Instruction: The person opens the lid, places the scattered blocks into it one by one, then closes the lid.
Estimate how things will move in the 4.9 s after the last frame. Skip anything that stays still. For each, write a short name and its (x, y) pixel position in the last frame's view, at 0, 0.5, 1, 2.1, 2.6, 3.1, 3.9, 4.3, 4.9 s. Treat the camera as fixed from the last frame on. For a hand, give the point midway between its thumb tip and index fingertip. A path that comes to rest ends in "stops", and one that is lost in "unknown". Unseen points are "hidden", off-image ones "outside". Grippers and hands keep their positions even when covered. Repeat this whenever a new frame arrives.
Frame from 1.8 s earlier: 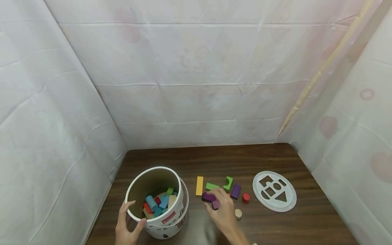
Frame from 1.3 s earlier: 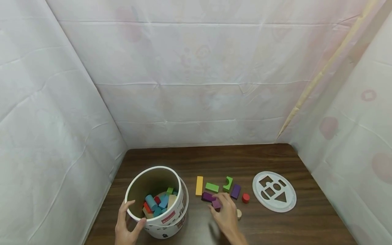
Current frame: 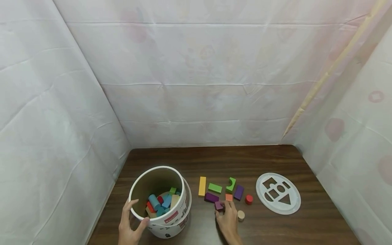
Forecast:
small purple cube block: (219, 206) (220, 206) (220, 207) (209, 191) (204, 189) (197, 188) (184, 188) (180, 191) (177, 192)
right hand: (218, 210) (219, 211) (220, 212) (209, 197) (204, 195) (196, 195) (183, 194) (178, 196) (175, 198)

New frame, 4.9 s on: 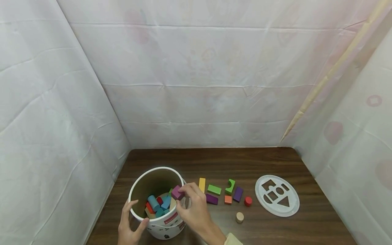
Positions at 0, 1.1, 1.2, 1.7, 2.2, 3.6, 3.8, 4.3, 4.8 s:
small purple cube block: (177, 193) (167, 197) stops
right hand: (175, 199) (183, 200) (185, 200) (199, 202) (213, 205) (239, 218) (239, 218) (239, 219) (236, 214)

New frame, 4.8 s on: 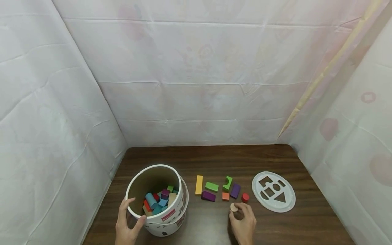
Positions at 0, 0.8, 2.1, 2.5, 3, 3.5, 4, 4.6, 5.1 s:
natural wood cylinder block: (234, 208) (226, 196) (198, 185) (181, 185) (170, 192) (163, 203) hidden hidden hidden
right hand: (233, 211) (225, 200) (196, 188) (178, 189) (165, 196) (160, 199) (171, 195) (187, 195) (199, 196)

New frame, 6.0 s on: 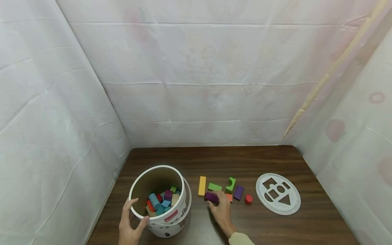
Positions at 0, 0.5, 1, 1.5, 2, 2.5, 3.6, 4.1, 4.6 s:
magenta-purple rectangular block: (211, 197) (211, 198) (212, 201) (212, 196) (208, 189) (204, 185) (175, 187) hidden hidden
right hand: (208, 199) (212, 201) (211, 203) (212, 198) (208, 192) (204, 188) (176, 191) (169, 196) (181, 189)

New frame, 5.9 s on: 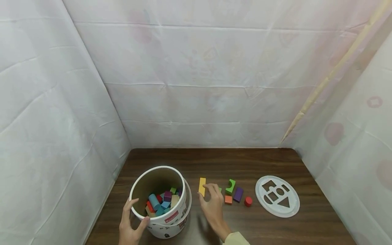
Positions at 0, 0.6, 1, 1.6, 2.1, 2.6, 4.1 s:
right hand: (199, 193) (200, 194) (200, 194) (198, 196) (200, 196) (202, 198) (208, 191)

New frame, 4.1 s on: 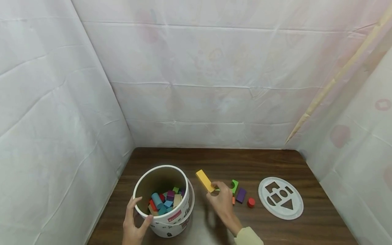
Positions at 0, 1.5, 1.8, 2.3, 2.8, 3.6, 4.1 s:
long yellow rectangular block: (205, 181) (180, 191) (180, 198) hidden hidden hidden hidden
right hand: (210, 191) (186, 196) (178, 200) (189, 195) (204, 192) (225, 197) (229, 201)

